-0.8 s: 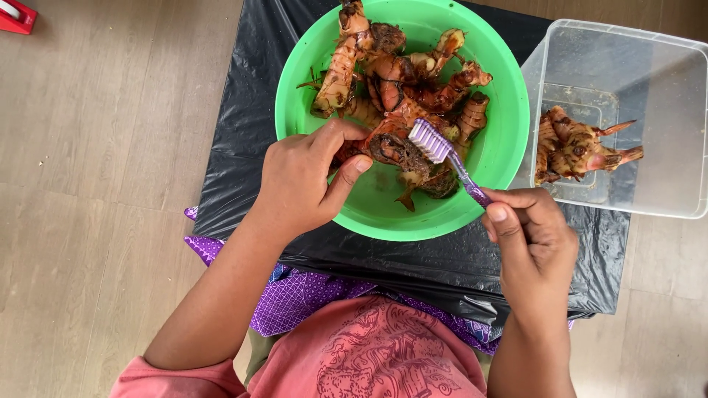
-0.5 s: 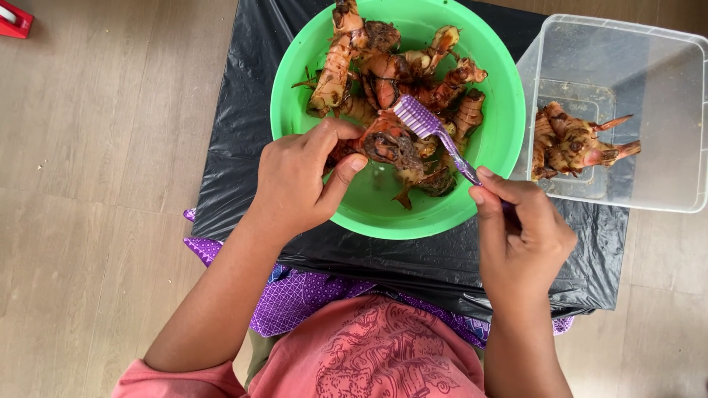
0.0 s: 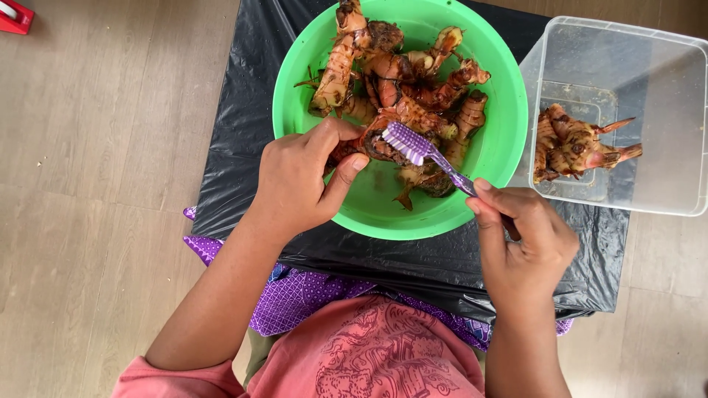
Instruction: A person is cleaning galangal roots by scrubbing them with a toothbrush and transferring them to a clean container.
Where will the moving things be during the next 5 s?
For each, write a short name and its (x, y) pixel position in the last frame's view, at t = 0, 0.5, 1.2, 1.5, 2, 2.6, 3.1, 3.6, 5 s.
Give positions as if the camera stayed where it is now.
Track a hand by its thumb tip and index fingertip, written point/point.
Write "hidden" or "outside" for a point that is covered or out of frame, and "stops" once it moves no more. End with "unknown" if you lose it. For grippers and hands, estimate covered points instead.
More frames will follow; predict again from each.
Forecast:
purple toothbrush: (455, 177) (479, 187) (443, 189) (459, 164) (420, 152) (448, 146) (457, 155) (442, 153) (454, 157)
reddish galangal root: (372, 142) (375, 135) (372, 129) (368, 112) (363, 91) (367, 95) (364, 94) (365, 89) (374, 104)
left hand: (362, 154)/(351, 138) (353, 154)/(355, 123) (363, 136)/(364, 106) (345, 125)/(348, 94) (358, 117)/(341, 92) (358, 120)/(340, 100) (356, 121)/(338, 99) (355, 117)/(340, 101) (362, 125)/(349, 110)
right hand: (472, 194)/(485, 193) (499, 214)/(514, 204) (470, 199)/(474, 194) (483, 208)/(484, 170) (438, 222)/(434, 169) (462, 208)/(462, 152) (464, 215)/(470, 167) (459, 215)/(456, 164) (481, 200)/(474, 166)

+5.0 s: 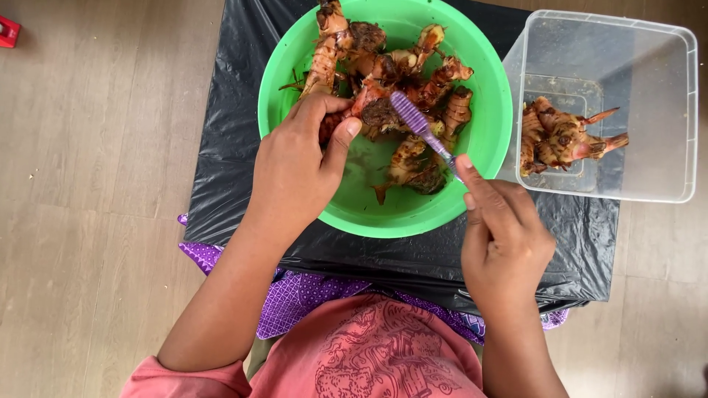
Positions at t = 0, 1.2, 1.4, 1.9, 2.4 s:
purple toothbrush: (445, 155) (435, 162) (441, 163) (412, 183) (462, 164)
reddish galangal root: (363, 105) (362, 128) (366, 144) (352, 159) (375, 144)
left hand: (352, 126)/(338, 112) (348, 140)/(334, 118) (355, 152)/(346, 138) (340, 173)/(358, 100) (350, 157)/(343, 172)
right hand: (473, 196)/(464, 162) (450, 212)/(452, 172) (465, 205)/(456, 169) (439, 191)/(431, 181) (490, 196)/(484, 163)

